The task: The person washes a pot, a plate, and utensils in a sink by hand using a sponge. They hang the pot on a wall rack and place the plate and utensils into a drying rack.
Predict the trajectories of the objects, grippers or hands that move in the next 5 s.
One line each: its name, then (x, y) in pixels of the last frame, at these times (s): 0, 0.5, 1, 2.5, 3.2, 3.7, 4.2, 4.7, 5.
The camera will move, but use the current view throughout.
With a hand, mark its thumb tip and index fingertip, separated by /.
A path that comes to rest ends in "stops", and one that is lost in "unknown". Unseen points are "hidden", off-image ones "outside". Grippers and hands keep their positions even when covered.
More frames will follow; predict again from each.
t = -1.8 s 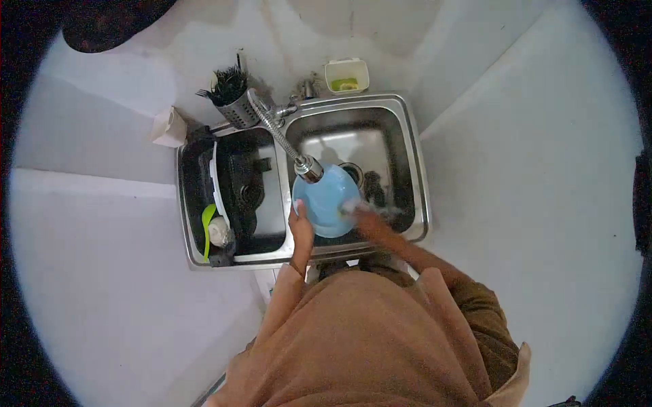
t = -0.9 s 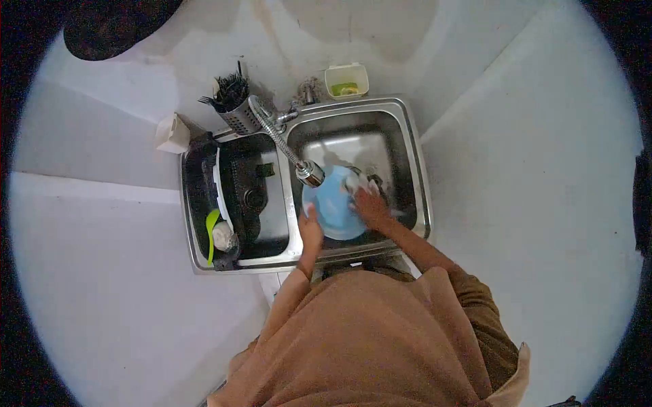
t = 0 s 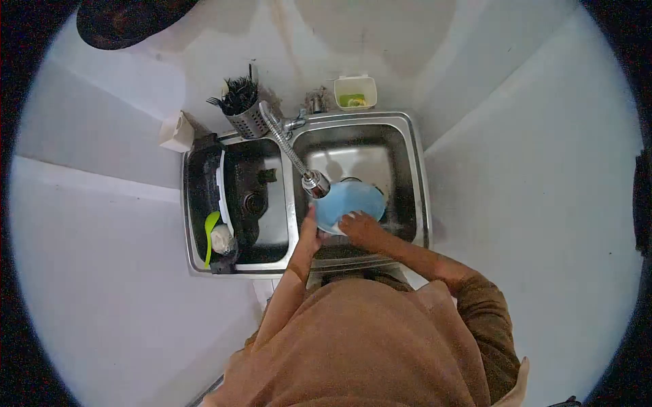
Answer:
light blue plate: (349, 208) (353, 216) (337, 214) (337, 203) (332, 183) stops
yellow sponge: (345, 222) (386, 202) (365, 192) (395, 207) (393, 212) (393, 210) (385, 215) (365, 204) (340, 188)
worn yellow sponge with dark backing: (267, 176) (267, 176) (267, 176) (267, 176) (267, 176) (267, 176) (263, 165) (282, 153) (282, 154)
left hand: (309, 203)/(325, 206) (327, 209)/(333, 208) (332, 209)/(332, 205) (337, 207)/(327, 202) (351, 202)/(349, 193) (275, 178)/(268, 173) (259, 165)/(256, 163) (272, 153)/(263, 154) (321, 190)/(318, 187)
right hand: (350, 235)/(345, 226) (380, 199)/(379, 200) (368, 194)/(374, 191) (398, 208)/(399, 205) (395, 213)/(398, 211) (393, 210)/(396, 212) (384, 217)/(388, 217) (367, 205)/(370, 199) (337, 191)/(337, 186)

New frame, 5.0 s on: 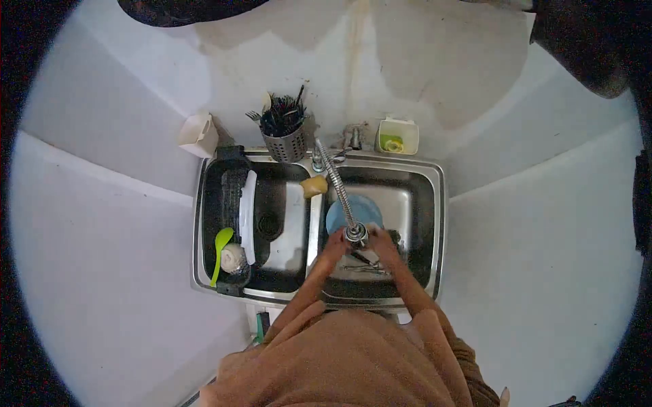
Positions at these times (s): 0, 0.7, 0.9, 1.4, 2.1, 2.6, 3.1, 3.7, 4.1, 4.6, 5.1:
yellow sponge: (369, 233) (347, 245) (358, 260) (357, 260) hidden hidden (380, 261) hidden hidden hidden hidden
left hand: (351, 233)/(348, 228) (350, 246)/(353, 247) (353, 253)/(356, 253) (359, 256)/(359, 251) (354, 242)/(366, 242) (358, 255)/(359, 251) (353, 256)/(355, 250) (345, 262)/(347, 261) (355, 264)/(355, 261) (355, 260)/(360, 261) (341, 252)/(352, 253)
right hand: (366, 235)/(365, 230) (357, 236)/(362, 226) (354, 258)/(355, 252) (368, 247)/(373, 242) (355, 246)/(359, 239) (363, 254)/(367, 246) (382, 260)/(388, 252) (358, 261)/(360, 255) (357, 262)/(360, 260) (369, 264)/(373, 263) (354, 268)/(351, 251)

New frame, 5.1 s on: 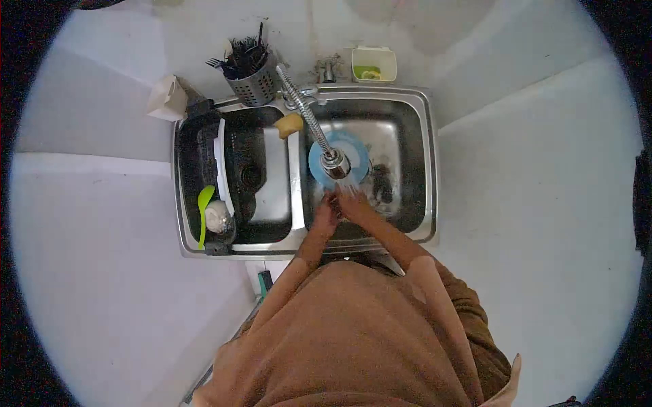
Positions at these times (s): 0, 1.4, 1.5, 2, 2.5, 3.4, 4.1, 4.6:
light blue plate: (338, 160) (338, 160) (338, 160) (341, 162) (353, 190) (350, 191) stops
left hand: (327, 191)/(339, 191) (271, 138)/(271, 129) (270, 147)/(269, 138) (311, 201)/(313, 198) (334, 198)/(331, 198) (323, 188)/(333, 192) (317, 187)/(323, 190) (321, 194)/(327, 195)
right hand: (342, 206)/(337, 188) (316, 122)/(323, 118) (343, 148)/(350, 144) (352, 186)/(357, 183) (370, 207)/(373, 196) (358, 192)/(363, 171) (348, 216)/(349, 192) (371, 200)/(385, 182)

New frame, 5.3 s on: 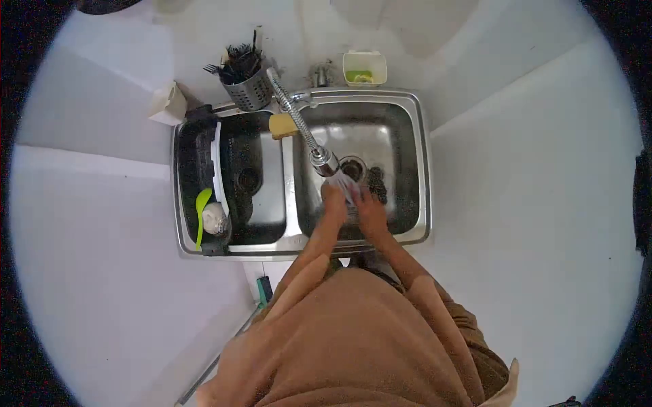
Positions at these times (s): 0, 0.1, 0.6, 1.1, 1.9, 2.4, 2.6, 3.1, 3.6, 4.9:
light blue plate: (345, 191) (344, 193) (345, 193) (353, 195) (357, 194) (339, 192) (343, 200) (352, 197) (359, 159) (346, 191)
left hand: (350, 188)/(344, 177) (337, 191)/(332, 184) (332, 199)/(329, 197) (323, 195)/(327, 190) (326, 191)/(329, 193) (313, 192)/(316, 191) (318, 197)/(317, 200) (321, 195)/(332, 195) (319, 159)/(329, 159) (330, 206)/(332, 205)
right hand: (359, 205)/(356, 182) (352, 213)/(350, 191) (324, 195)/(326, 178) (381, 180)/(372, 181) (332, 208)/(334, 187) (332, 223)/(327, 207) (361, 198)/(366, 178) (375, 195)/(375, 190) (383, 165)/(382, 163) (365, 188)/(369, 173)

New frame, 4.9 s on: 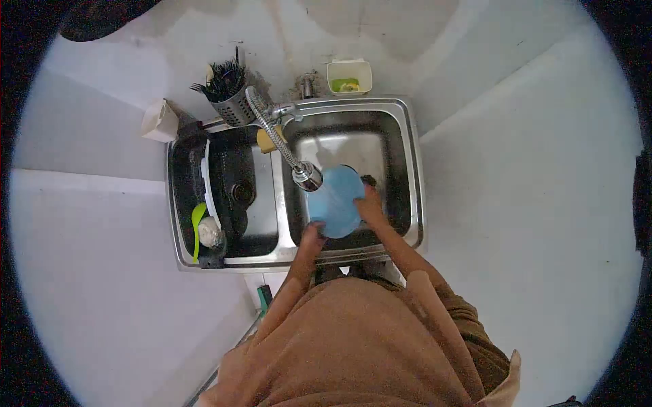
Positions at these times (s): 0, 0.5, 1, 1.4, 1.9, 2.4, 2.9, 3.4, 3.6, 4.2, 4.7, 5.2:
light blue plate: (336, 201) (348, 207) (360, 240) (161, 245) (185, 196) (199, 189) stops
left hand: (321, 218)/(323, 216) (318, 209)/(333, 211) (328, 226)/(324, 217) (318, 242)/(317, 228) (234, 229)/(248, 216) (211, 224)/(220, 213) (215, 222)/(226, 213) (217, 232)/(235, 219) (246, 221)/(264, 215) (305, 216)/(312, 213) (335, 224)/(329, 212) (346, 229)/(339, 221)
right hand: (355, 198)/(358, 182) (375, 215)/(358, 202) (391, 234)/(360, 227) (168, 235)/(147, 247) (184, 204)/(178, 214) (201, 198)/(193, 208) (205, 200)/(196, 210) (193, 220)/(187, 215) (299, 214)/(297, 210) (355, 219)/(355, 210) (348, 224)/(349, 218) (343, 203)/(349, 199)

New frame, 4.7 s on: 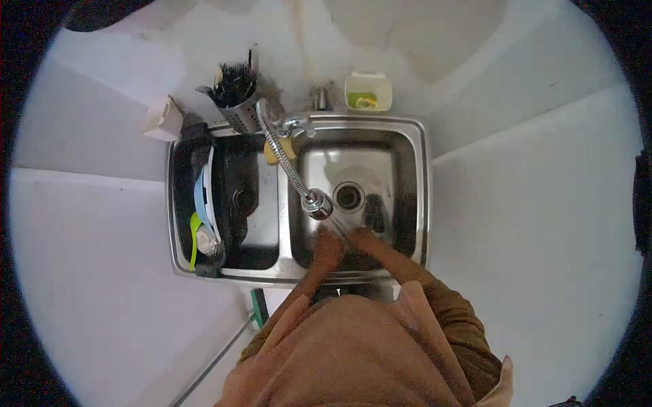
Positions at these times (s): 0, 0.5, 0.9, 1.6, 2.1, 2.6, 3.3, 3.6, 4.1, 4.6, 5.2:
bunch of metal utensils: (344, 236) (347, 230) (340, 224) (340, 223) (338, 234) (337, 231) (338, 224) (339, 224) (331, 227) (315, 230) (312, 231)
left hand: (338, 244)/(333, 231) (348, 248)/(342, 239) (347, 235)/(335, 238) (347, 225)/(349, 227) (339, 224)/(343, 222) (346, 234)/(343, 231) (341, 224)/(337, 222) (340, 226)/(339, 226) (338, 228)/(337, 230) (323, 224)/(322, 222) (320, 226)/(319, 233)
right hand: (350, 242)/(352, 236) (349, 225)/(356, 221) (353, 212)/(352, 208) (346, 212)/(352, 206) (332, 215)/(335, 198) (335, 223)/(336, 210) (333, 226)/(338, 215) (335, 229)/(344, 223) (343, 212)/(342, 209) (338, 200)/(340, 193) (310, 140)/(313, 146)

